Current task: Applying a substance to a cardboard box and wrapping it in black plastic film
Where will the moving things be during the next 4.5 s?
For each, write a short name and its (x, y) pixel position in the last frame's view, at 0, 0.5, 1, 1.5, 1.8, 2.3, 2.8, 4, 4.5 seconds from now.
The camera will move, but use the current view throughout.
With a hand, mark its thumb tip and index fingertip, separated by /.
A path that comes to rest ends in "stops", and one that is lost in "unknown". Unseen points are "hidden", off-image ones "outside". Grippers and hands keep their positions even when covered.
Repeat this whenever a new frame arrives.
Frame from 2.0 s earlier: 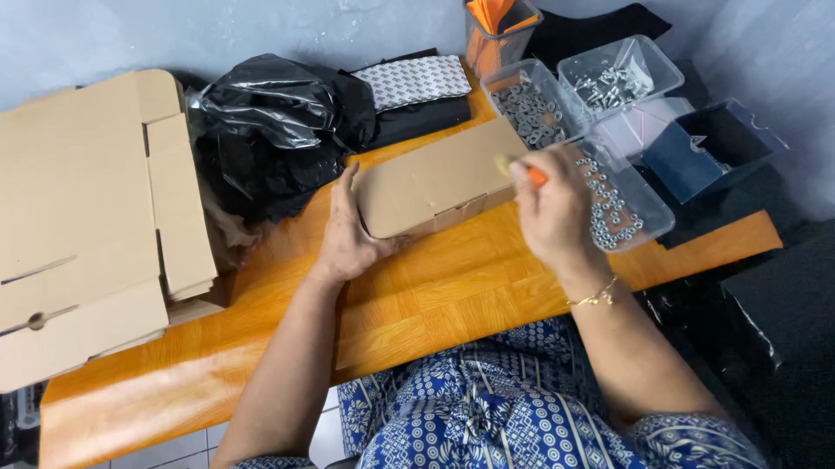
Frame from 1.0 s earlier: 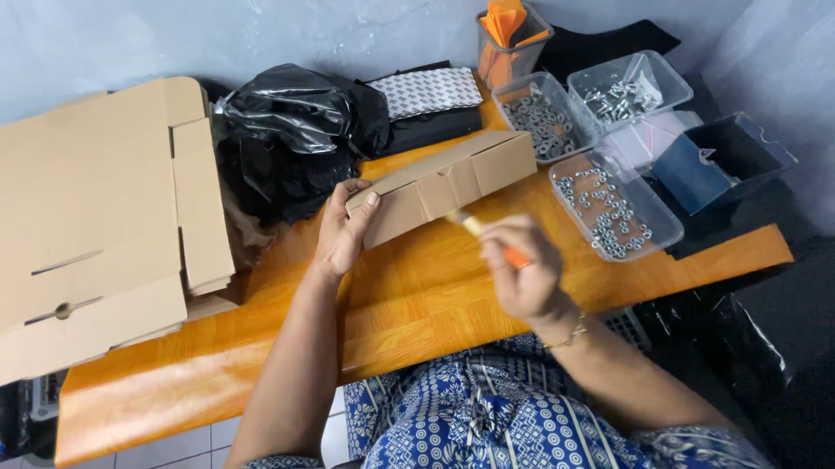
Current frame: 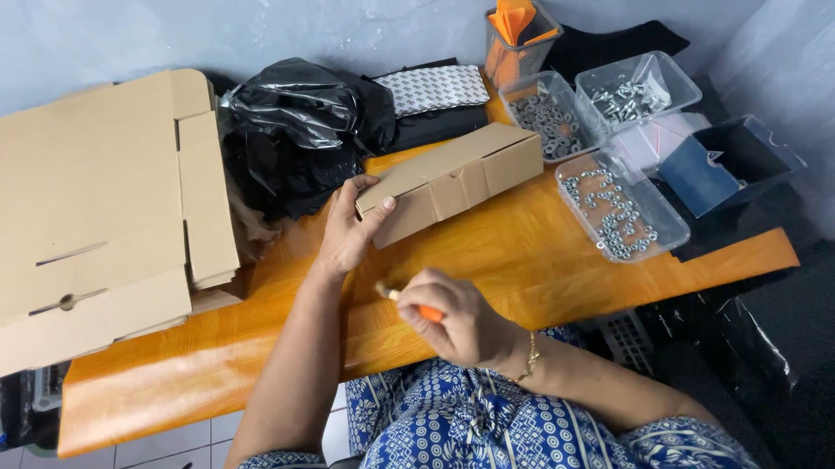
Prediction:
small closed cardboard box: (451, 181) (443, 197) stops
orange-tipped paintbrush: (407, 301) (555, 235) (553, 231) stops
black plastic bag: (300, 104) (300, 104) (300, 104) (300, 104) (298, 97) (333, 123) (365, 177) (423, 125) (442, 116)
left hand: (393, 196)/(376, 175) (393, 254)/(377, 186) (319, 178)/(319, 185) (328, 172)/(329, 178) (326, 173)/(328, 172) (233, 171)/(312, 150) (324, 168)/(321, 156) (399, 221)/(401, 234) (408, 250)/(409, 269)
right hand: (406, 311)/(400, 308) (547, 268)/(542, 264) (494, 247)/(496, 227) (325, 166)/(318, 104) (339, 102)/(335, 112) (399, 163)/(401, 165) (402, 172)/(415, 127) (433, 161)/(412, 155) (494, 117)/(467, 118)

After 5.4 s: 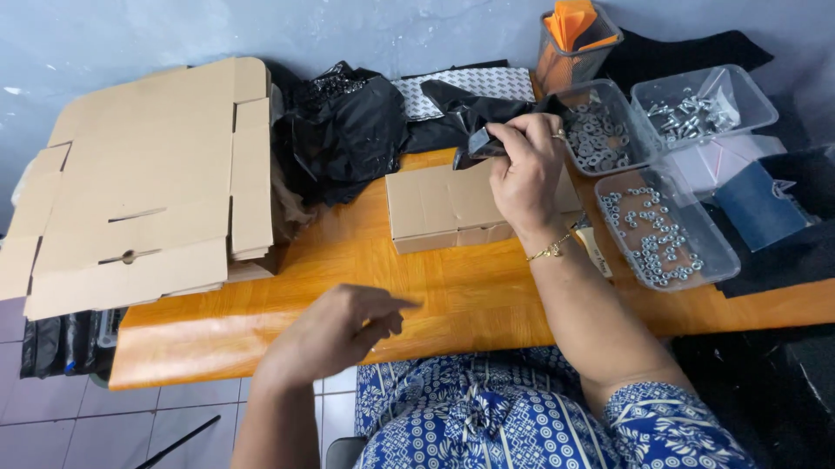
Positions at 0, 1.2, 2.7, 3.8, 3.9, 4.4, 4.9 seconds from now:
black plastic bag: (485, 120) (444, 125) (444, 140) (469, 133) (477, 142) (462, 128) (496, 125)
left hand: (389, 324)/(420, 306) (410, 141)/(332, 108) (351, 137)/(362, 161) (371, 147)/(368, 147) (378, 150)/(375, 151) (354, 147)/(357, 153) (362, 148)/(364, 145)
right hand: (519, 153)/(490, 126) (534, 106)/(524, 99) (509, 141)/(513, 142) (536, 137)/(510, 112) (460, 181)/(472, 120) (524, 137)/(528, 131) (558, 107)/(559, 96)

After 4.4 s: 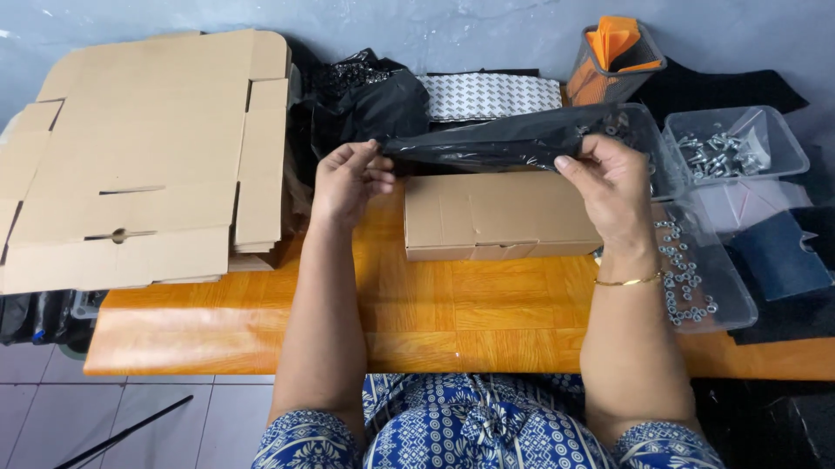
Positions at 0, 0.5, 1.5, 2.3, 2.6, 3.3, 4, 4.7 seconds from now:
black plastic bag: (493, 141) (530, 142) (491, 149) (502, 143) (510, 149) (503, 159) (518, 178) (523, 192)
left hand: (375, 145)/(377, 151) (384, 148)/(386, 144) (384, 142)/(382, 151) (406, 164)/(391, 149) (391, 148)/(407, 148) (403, 168)/(396, 145) (393, 156)/(371, 183) (399, 160)/(388, 158)
right hand: (557, 158)/(562, 153) (597, 133)/(600, 122) (535, 163)/(532, 162) (561, 168)/(550, 165) (554, 160)/(555, 164) (561, 150)/(561, 152) (638, 175)/(612, 163) (601, 243)/(603, 253)

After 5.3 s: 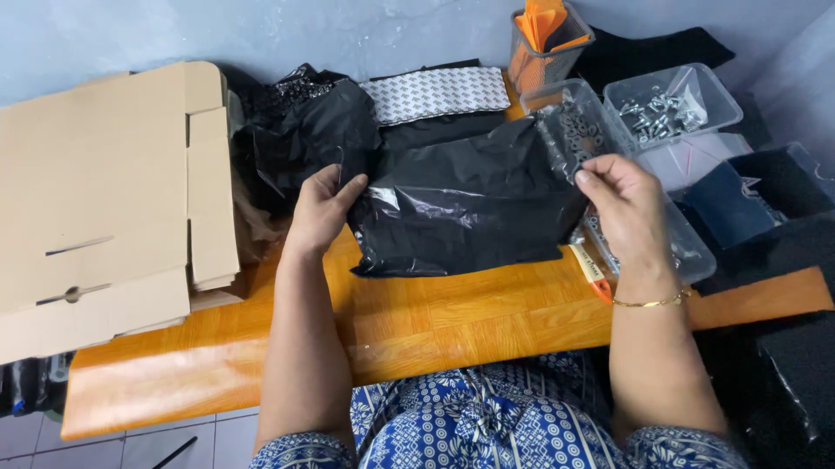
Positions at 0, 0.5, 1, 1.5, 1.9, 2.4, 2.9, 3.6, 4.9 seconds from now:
black plastic bag: (467, 202) (468, 177) (453, 177) (458, 196) (472, 204) (472, 204) (472, 204) (454, 210) (461, 176)
left hand: (364, 177)/(363, 183) (346, 163)/(346, 166) (346, 165)/(349, 172) (355, 162)/(322, 140) (410, 199)/(393, 163) (410, 210)/(393, 172) (410, 204)/(392, 179) (370, 174)/(338, 192) (410, 191)/(365, 144)
right hand: (575, 173)/(577, 164) (592, 146)/(624, 119) (376, 241)/(379, 244) (373, 274)/(368, 258) (436, 204)/(447, 162) (373, 226)/(383, 176) (391, 221)/(418, 166) (539, 167)/(558, 153) (506, 186)/(561, 152)

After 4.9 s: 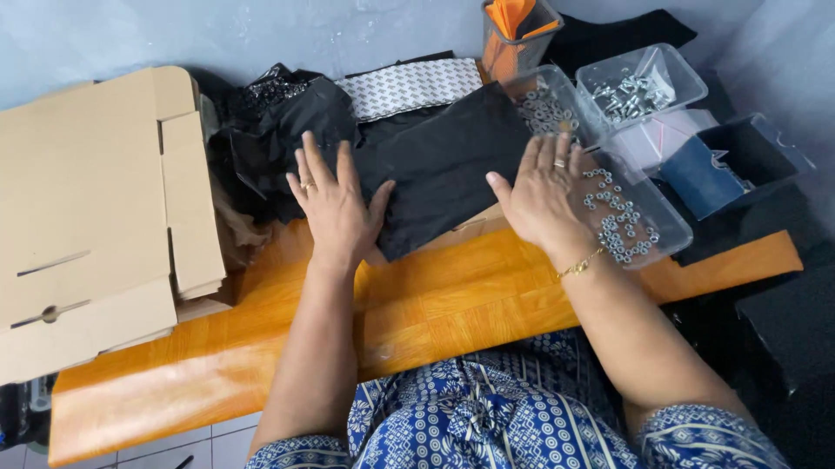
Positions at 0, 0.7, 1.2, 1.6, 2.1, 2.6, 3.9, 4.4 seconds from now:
black plastic bag: (441, 167) (469, 185) (430, 214) (436, 208) (460, 209) (470, 205) (443, 216) (384, 195)
left hand: (392, 188)/(343, 144) (396, 238)/(394, 233) (322, 253)/(318, 260) (364, 253)/(364, 251) (393, 289)/(391, 282) (410, 216)/(391, 175) (348, 203)/(332, 205) (264, 172)/(255, 167)
right hand: (487, 176)/(537, 140) (419, 239)/(421, 215) (551, 165)/(559, 163) (446, 232)/(438, 191) (542, 229)/(531, 206) (382, 233)/(384, 183) (478, 145)/(480, 126) (463, 155)/(466, 157)

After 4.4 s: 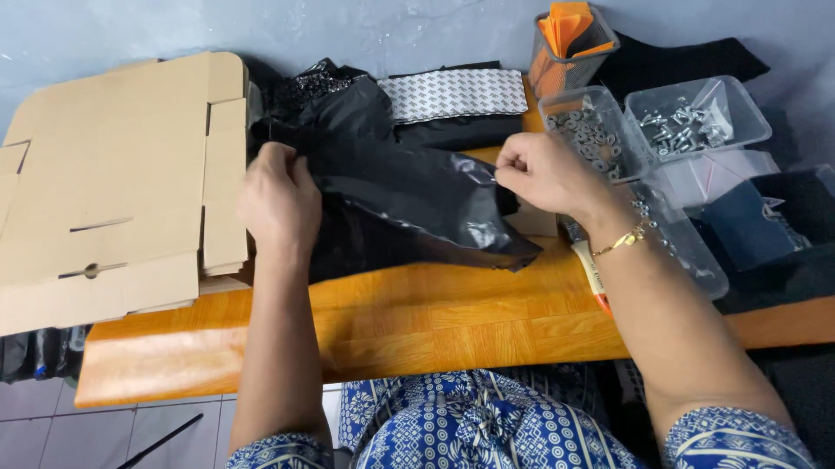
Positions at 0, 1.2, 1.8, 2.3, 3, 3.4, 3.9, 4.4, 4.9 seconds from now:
small closed cardboard box: (532, 221) (560, 162) (554, 176) (547, 210) (585, 231) (601, 247) (566, 268) (527, 275) (523, 270)
black plastic bag: (404, 208) (402, 216) (436, 228) (410, 207) (433, 190) (425, 187) (428, 183) (385, 201) (391, 183)
left hand: (300, 163)/(292, 158) (424, 237)/(384, 202) (361, 181)/(357, 186) (488, 251)/(462, 244) (473, 266)/(474, 268) (464, 217)/(437, 220) (424, 218)/(422, 223) (450, 213)/(453, 211) (471, 233)/(476, 230)
right hand: (495, 171)/(499, 173) (574, 243)/(660, 132) (577, 251)/(651, 156) (571, 286)/(641, 190) (619, 314)/(692, 217) (636, 339)/(718, 237) (606, 360)/(678, 250) (560, 362)/(611, 261) (541, 350)/(591, 249)

